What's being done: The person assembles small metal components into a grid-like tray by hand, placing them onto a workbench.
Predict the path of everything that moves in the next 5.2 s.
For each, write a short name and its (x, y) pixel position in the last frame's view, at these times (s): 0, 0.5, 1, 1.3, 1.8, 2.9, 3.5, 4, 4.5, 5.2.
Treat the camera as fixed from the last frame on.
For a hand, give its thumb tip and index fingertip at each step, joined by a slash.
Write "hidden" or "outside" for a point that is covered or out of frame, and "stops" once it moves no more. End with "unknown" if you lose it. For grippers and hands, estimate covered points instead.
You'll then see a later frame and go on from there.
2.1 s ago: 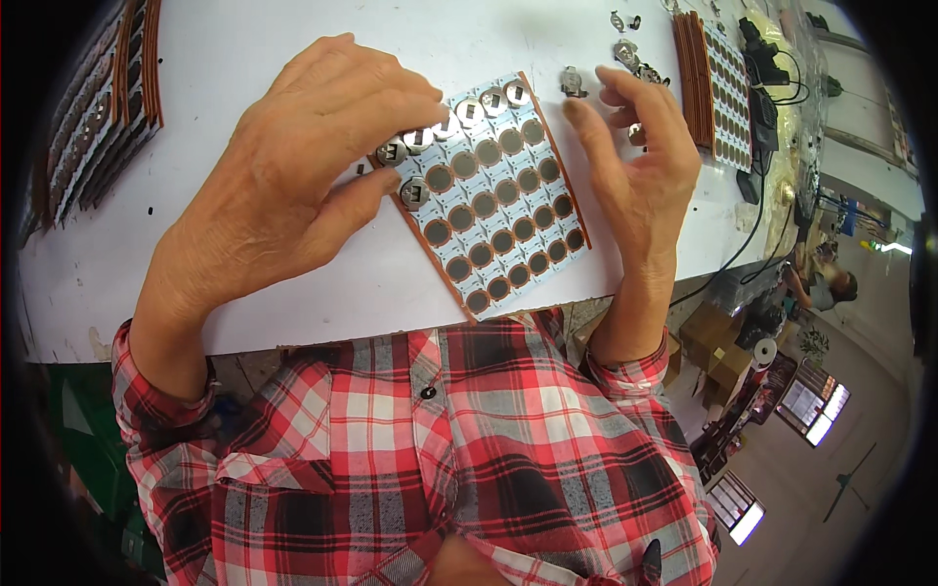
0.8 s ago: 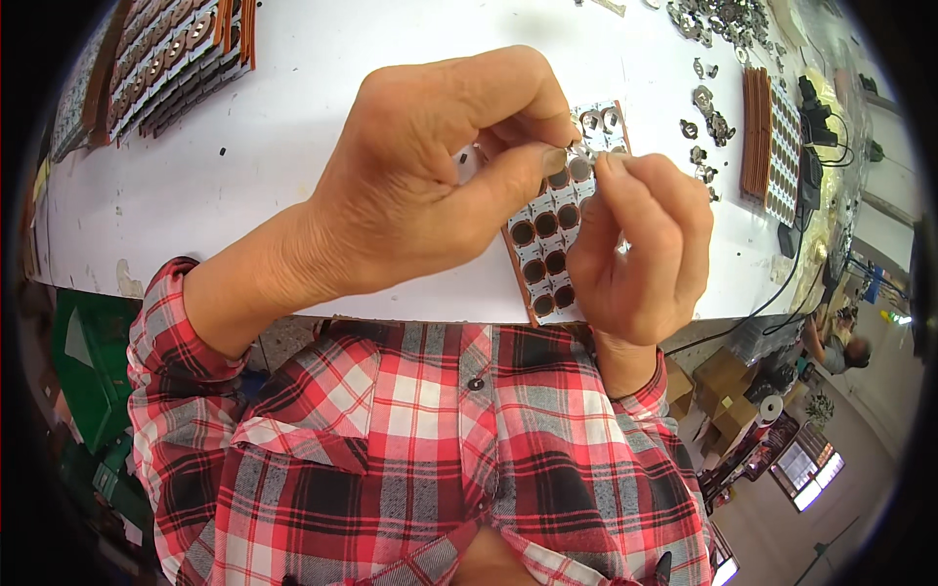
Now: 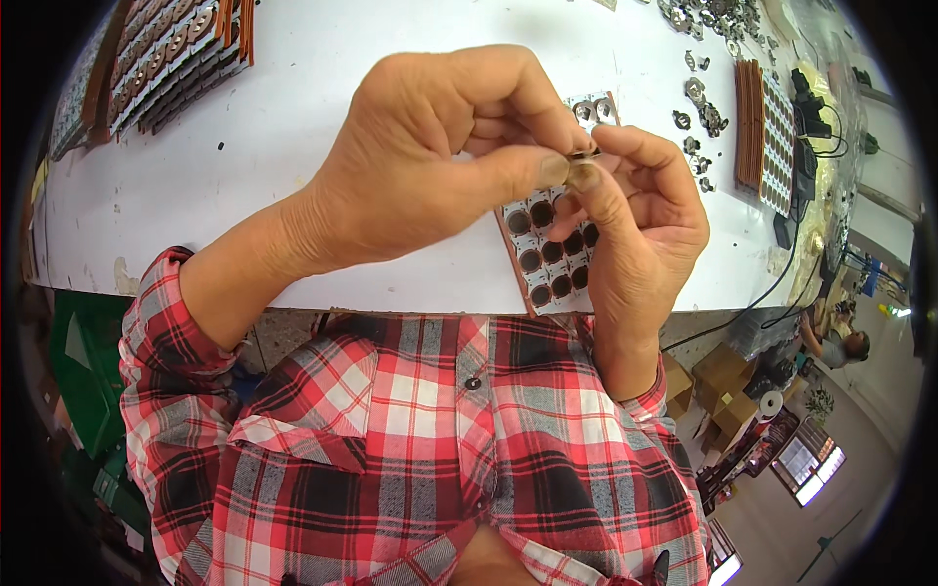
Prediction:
round metal battery clip: (582, 163) (593, 162) (558, 174) (547, 171) (540, 174) (530, 168) stops
round metal battery clip: (580, 152) (534, 123) (500, 145) (478, 161) hidden (533, 233) (552, 165) stops
round metal battery clip: hidden hidden hidden hidden hidden hidden hidden hidden (679, 118) (580, 167)
left hand: (549, 173)/(568, 152) (519, 123)/(536, 108) (496, 163)/(510, 153) (510, 114)/(509, 124) (505, 288)/(497, 284) (511, 240)/(515, 193) (524, 310)/(545, 259) (529, 312)/(539, 263) (517, 312)/(527, 272) (518, 309)/(540, 255)
right hand: (578, 164)/(594, 131) (602, 167)/(589, 139) (570, 175)/(565, 154) (556, 170)/(558, 153) (552, 174)/(546, 155) (552, 222)/(547, 194) (571, 155)/(565, 136) (569, 160)/(562, 146) (698, 123)/(700, 112) (594, 163)/(591, 160)

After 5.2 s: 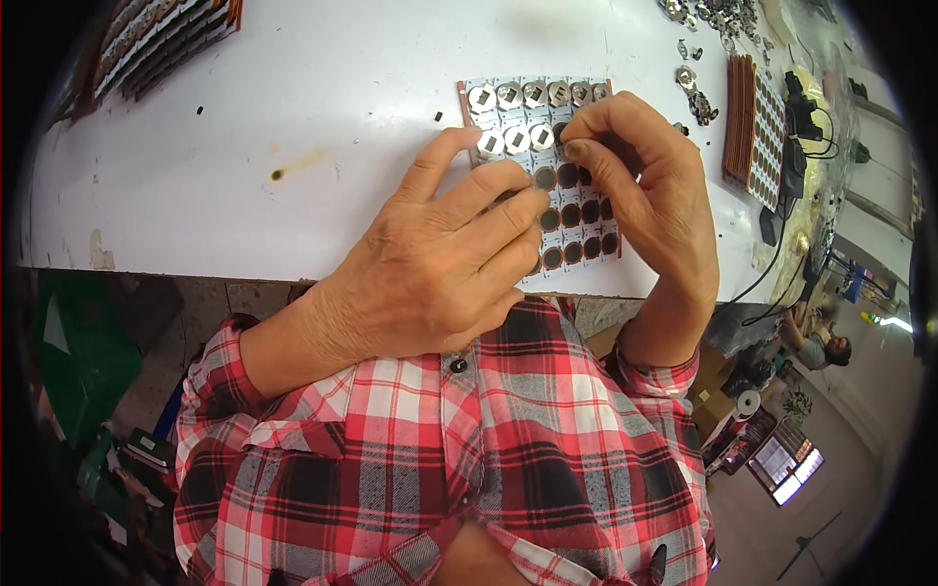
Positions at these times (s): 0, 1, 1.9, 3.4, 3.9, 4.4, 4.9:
round metal battery clip: hidden hidden (596, 130) (648, 152) (588, 140) (582, 136) (582, 136)
right hand: (582, 142)/(579, 139) (577, 136)/(583, 128) (621, 132)/(624, 120) (655, 147)/(662, 141) (605, 141)/(596, 131) (596, 140)/(594, 125) (589, 146)/(595, 134)

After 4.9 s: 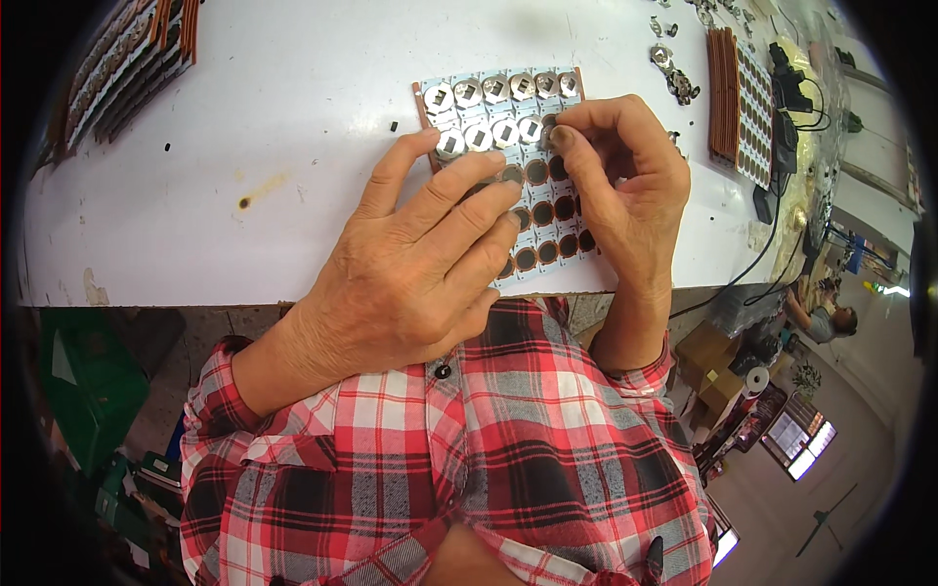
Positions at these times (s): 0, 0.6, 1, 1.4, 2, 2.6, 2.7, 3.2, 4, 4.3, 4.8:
round metal battery clip: (551, 129) (573, 129) (565, 129) (554, 130) (541, 145) (554, 130) (552, 130) (551, 127) (555, 151) (633, 144) (619, 155)
right hand: (560, 138)/(565, 125) (581, 133)/(588, 119) (575, 130)/(577, 117) (563, 135)/(560, 121) (549, 153)/(562, 135) (572, 134)/(562, 120) (571, 133)/(560, 118) (563, 132)/(563, 121) (559, 165)/(571, 144) (646, 158)/(637, 134) (645, 154)/(632, 139)

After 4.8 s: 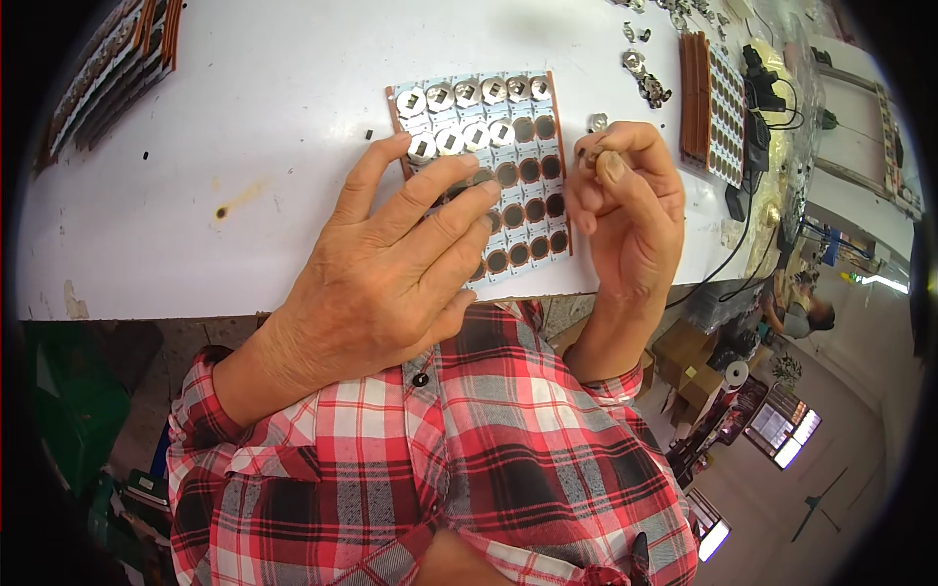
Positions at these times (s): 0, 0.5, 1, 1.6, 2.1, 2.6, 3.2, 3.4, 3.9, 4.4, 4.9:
round metal battery clip: (592, 158) (534, 141) (532, 135) (528, 135) (533, 139) (439, 8) hidden hidden hidden hidden hidden
round metal battery clip: (596, 122) (596, 122) (596, 122) (596, 122) (596, 122) (596, 122) (596, 122) (601, 121) (586, 159) (494, 215) (532, 129)
left hand: (449, 288)/(475, 229) (453, 287)/(473, 232) (454, 288)/(474, 233) (458, 294)/(473, 240) (459, 288)/(473, 231) (468, 195)/(469, 186) unknown
right hand: (618, 156)/(605, 142) (552, 139)/(547, 125) (548, 137)/(546, 117) (545, 139)/(542, 118) (551, 150)/(556, 146) (554, 186)/(567, 177) (628, 136)/(634, 127) (601, 131)/(611, 117) (579, 167)/(583, 123) (530, 221)/(514, 189) (539, 131)/(537, 110)

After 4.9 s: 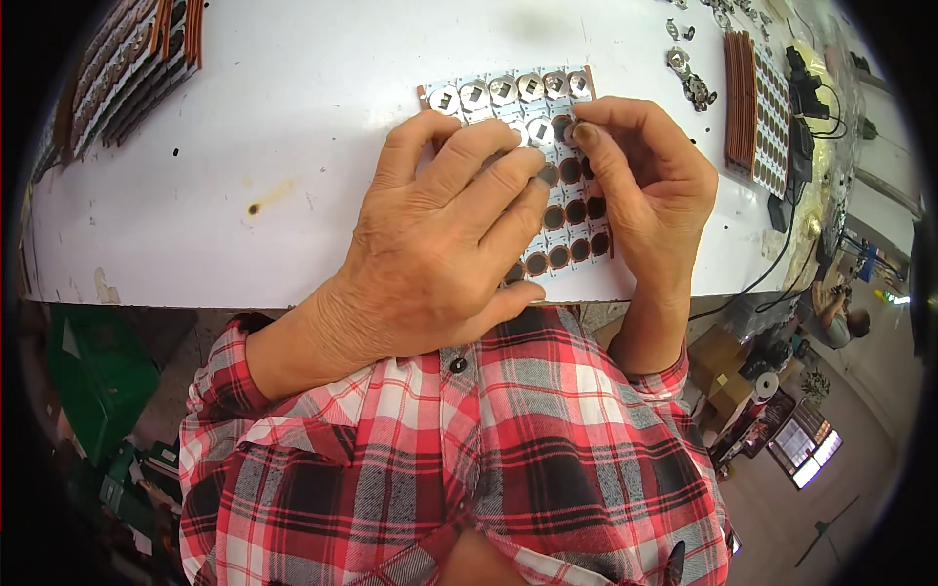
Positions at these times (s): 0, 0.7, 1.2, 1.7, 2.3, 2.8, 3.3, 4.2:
circuit board panel with round pads: (523, 176) (524, 178) (517, 179) (520, 177) (527, 178) (526, 176) (530, 176) (517, 155)
round metal battery clip: (573, 130) (562, 127) (550, 89) stops
round metal battery clip: hidden hidden hidden (645, 181) (631, 147) (594, 130) (588, 129) (573, 83)
left hand: (515, 287)/(538, 198) (517, 291)/(535, 196) (511, 283)/(527, 193) (510, 283)/(528, 195) (511, 283)/(532, 193) (509, 289)/(529, 196) (513, 287)/(532, 196) (511, 255)/(527, 164)
right hand: (581, 131)/(579, 109) (573, 133)/(578, 120) (681, 149)/(690, 129) (696, 164)/(700, 149) (643, 151)/(640, 122) (610, 129)/(595, 113) (600, 129)/(594, 110) (664, 161)/(674, 139)

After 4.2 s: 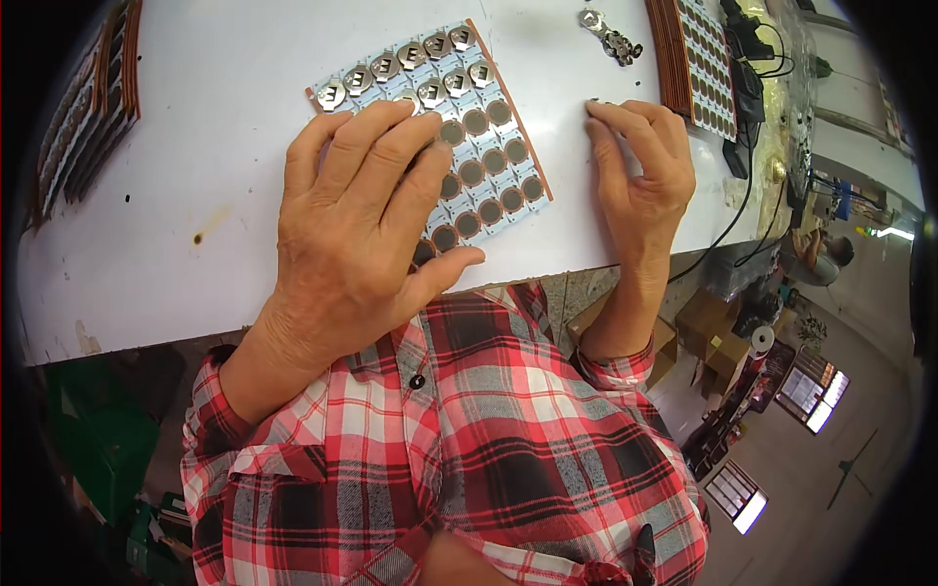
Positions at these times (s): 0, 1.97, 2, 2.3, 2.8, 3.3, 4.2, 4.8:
round metal battery clip: (594, 105) (395, 217) (390, 219) (396, 196) (388, 166) (384, 163) (377, 156) (371, 151)
round metal battery clip: hidden (389, 179) (391, 178) (376, 174) (365, 109) (369, 111) (420, 117) (426, 130)
left hand: (449, 247)/(442, 152) (370, 202)/(372, 178) (369, 204)/(372, 179) (364, 197)/(362, 169) (340, 104)/(336, 107) (338, 110)/(332, 112) (386, 124)/(403, 116) (372, 181)/(359, 131)
right hand: (597, 125)/(602, 100) (420, 225)/(403, 224) (416, 229)/(403, 225) (420, 206)/(429, 150) (416, 152)/(410, 126) (415, 152)/(400, 136) (429, 119)/(430, 85) (444, 123)/(435, 109)

